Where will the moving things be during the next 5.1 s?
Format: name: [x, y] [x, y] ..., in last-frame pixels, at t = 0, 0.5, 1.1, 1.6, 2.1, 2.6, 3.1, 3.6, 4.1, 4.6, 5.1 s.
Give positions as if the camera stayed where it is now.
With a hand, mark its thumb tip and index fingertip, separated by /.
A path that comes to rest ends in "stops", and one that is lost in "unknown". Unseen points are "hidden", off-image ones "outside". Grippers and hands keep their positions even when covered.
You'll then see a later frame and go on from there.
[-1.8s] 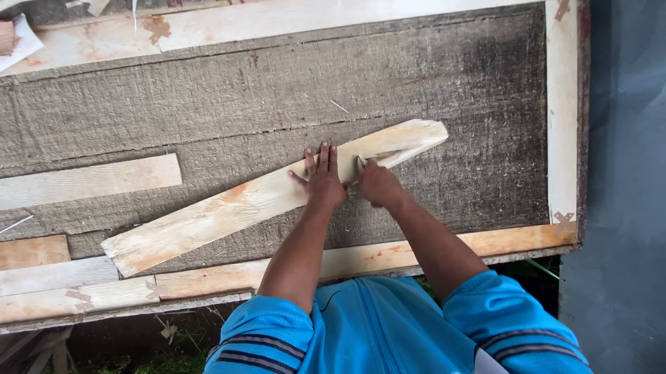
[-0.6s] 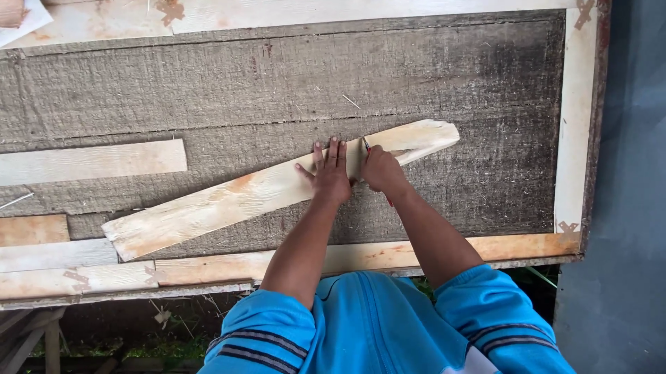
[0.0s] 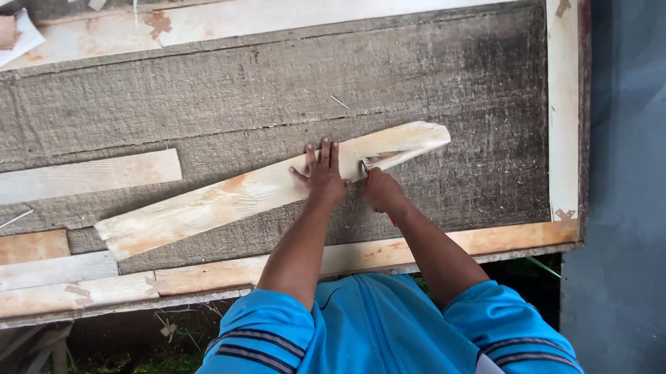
long pale wood veneer strip: [271, 190] [269, 186] [275, 186] [275, 185] [276, 184] [275, 184] [280, 182] [282, 179] [282, 177] [283, 180] [278, 188]
red utility knife: [376, 189] [378, 206] [370, 171] [361, 163] [362, 162] [366, 181] [365, 180] [366, 183] [365, 188] [362, 201] [384, 208]
right hand: [367, 180]/[373, 185] [366, 195]/[373, 198] [365, 167]/[370, 172] [360, 164]/[361, 164] [360, 160]/[362, 159] [363, 185]/[368, 182] [364, 184]/[368, 184] [365, 192]/[370, 187] [366, 194]/[368, 192] [365, 207]/[367, 204] [373, 200]/[375, 204]

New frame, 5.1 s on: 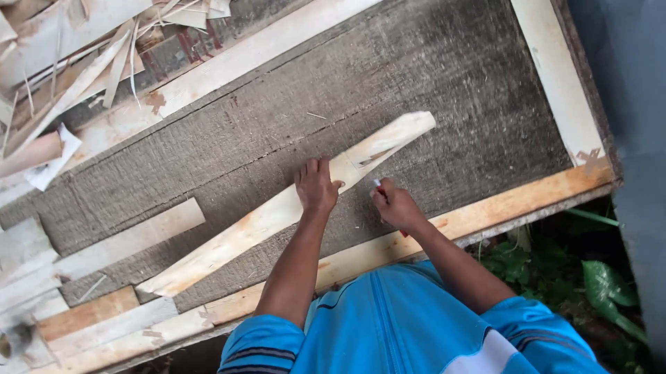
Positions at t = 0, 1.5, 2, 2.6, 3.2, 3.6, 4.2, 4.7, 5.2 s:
long pale wood veneer strip: [286, 207] [287, 228] [292, 225] [288, 227] [285, 240] [266, 263] [263, 263] stops
red utility knife: [387, 199] [412, 164] [374, 169] [368, 164] [366, 165] [367, 165] [366, 166] [363, 168] [386, 192]
left hand: [342, 184]/[326, 159] [364, 206]/[355, 173] [349, 204]/[342, 169] [343, 191]/[330, 160] [336, 171]/[320, 170] [339, 165]/[335, 173] [340, 164]/[335, 175] [339, 163]/[335, 171] [339, 162]/[334, 168]
right hand: [374, 195]/[378, 198] [395, 162]/[402, 161] [366, 172]/[374, 167] [363, 166]/[371, 166] [361, 167]/[369, 166] [363, 167]/[371, 167] [362, 167]/[369, 168] [360, 172]/[367, 171] [387, 198]/[393, 195]

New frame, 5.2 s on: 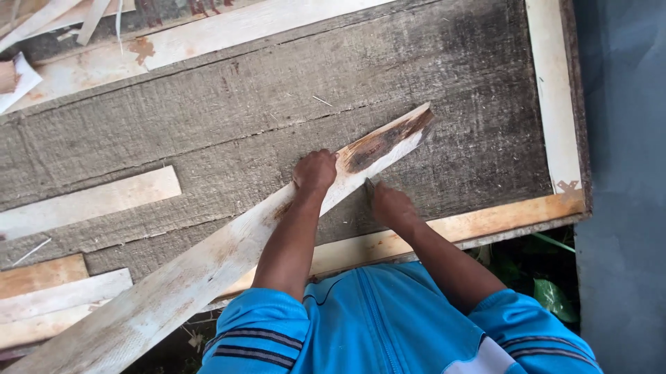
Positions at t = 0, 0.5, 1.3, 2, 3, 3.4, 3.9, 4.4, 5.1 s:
long pale wood veneer strip: [237, 243] [240, 235] [237, 239] [234, 236] [276, 206] [275, 208] [270, 222] [256, 235] [244, 221]
red utility knife: [376, 193] [379, 185] [355, 163] [373, 194] [406, 192] [405, 193] [408, 182] [420, 168] [437, 148]
short dark-stained veneer piece: hidden hidden hidden hidden hidden hidden [409, 146] [367, 151] [405, 123]
left hand: [335, 155]/[327, 160] [331, 155]/[324, 161] [331, 156]/[327, 162] [329, 155]/[325, 160] [357, 185]/[354, 160] [358, 185]/[351, 151] [365, 192]/[360, 186] [393, 210]/[393, 196] [356, 177]/[363, 148]
right hand: [377, 200]/[381, 197] [374, 186]/[380, 190] [355, 168]/[360, 166] [375, 200]/[380, 190] [404, 165]/[414, 169] [408, 166]/[412, 170] [411, 143]/[408, 157] [379, 156]/[380, 161] [430, 130]/[443, 121]

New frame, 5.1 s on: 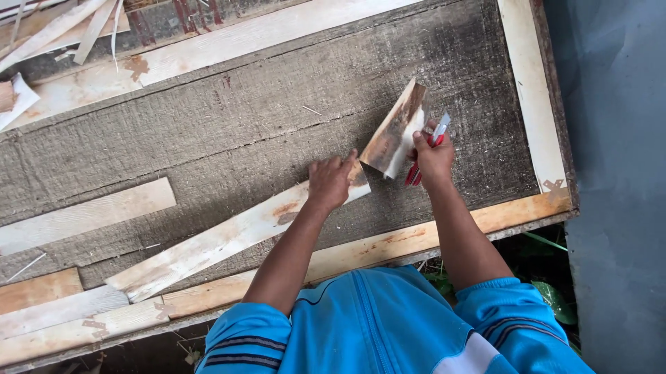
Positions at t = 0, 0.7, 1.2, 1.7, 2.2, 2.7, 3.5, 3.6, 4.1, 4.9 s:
long pale wood veneer strip: [241, 231] [239, 231] [238, 230] [242, 226] [240, 229] [237, 227] [244, 223] [246, 227] [250, 225] [273, 210]
red utility knife: [427, 152] [363, 167] [361, 168] [404, 184] [395, 161] [378, 91] [380, 157] [384, 178] [375, 183] [382, 200]
short dark-stained veneer piece: [395, 129] [387, 122] [387, 122] [385, 125] [377, 123] [365, 60] hidden hidden hidden hidden
left hand: [349, 183]/[355, 154] [347, 195]/[345, 159] [345, 197]/[344, 159] [355, 188]/[344, 157] [355, 177]/[348, 151] [323, 142]/[293, 115] [284, 173]/[278, 156] [279, 193]/[267, 174] [280, 235]/[252, 207] [284, 226]/[275, 195]
right hand: [419, 134]/[431, 126] [360, 169]/[367, 169] [360, 170]/[365, 170] [390, 161]/[402, 164] [386, 142]/[391, 147] [378, 74]/[377, 79] [370, 143]/[369, 142] [373, 161]/[374, 158] [358, 180]/[366, 174] [381, 175]/[382, 180]

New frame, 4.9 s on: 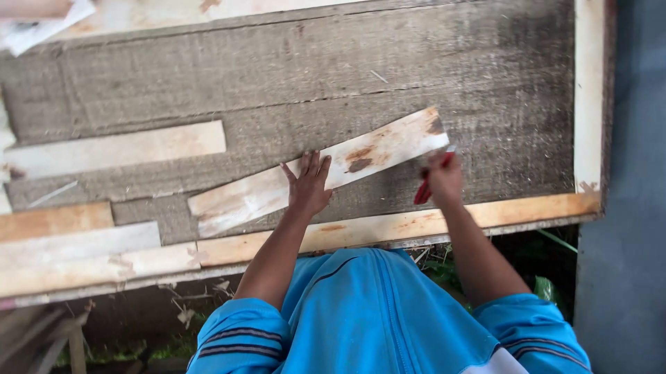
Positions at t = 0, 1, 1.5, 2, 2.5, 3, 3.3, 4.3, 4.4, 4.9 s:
long pale wood veneer strip: [321, 172] [330, 159] stops
red utility knife: [434, 177] [369, 146] [370, 141] [366, 165] [359, 190] [361, 212] [368, 161] [370, 143] stops
left hand: [331, 190]/[328, 157] [342, 178]/[340, 141] stops
right hand: [438, 152]/[436, 157] [362, 130]/[372, 136] [363, 132]/[369, 131] [361, 151]/[375, 145] [353, 179]/[359, 179] [352, 202]/[355, 200] [364, 143]/[369, 147] [363, 128]/[372, 130] stops

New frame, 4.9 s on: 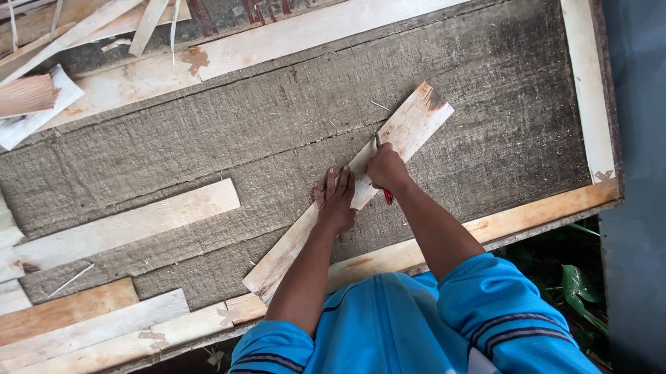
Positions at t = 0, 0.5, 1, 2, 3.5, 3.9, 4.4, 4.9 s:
long pale wood veneer strip: [347, 191] [346, 190] [347, 188] [348, 190] [325, 205] stops
red utility knife: [383, 170] [379, 195] [380, 198] [383, 179] [424, 190] [418, 190] [416, 193] [415, 199]
left hand: [357, 213]/[353, 173] [357, 213]/[351, 175] [355, 212]/[351, 174] [357, 212]/[352, 174] [318, 197]/[325, 186] [349, 215]/[340, 187] [360, 222]/[351, 187] [365, 228]/[351, 188]
right hand: [373, 160]/[379, 159] [369, 191]/[385, 166] [370, 188]/[378, 187] [373, 165]/[382, 166] [416, 165]/[429, 174] [419, 159]/[420, 172] [418, 165]/[421, 167] [425, 177]/[419, 167]

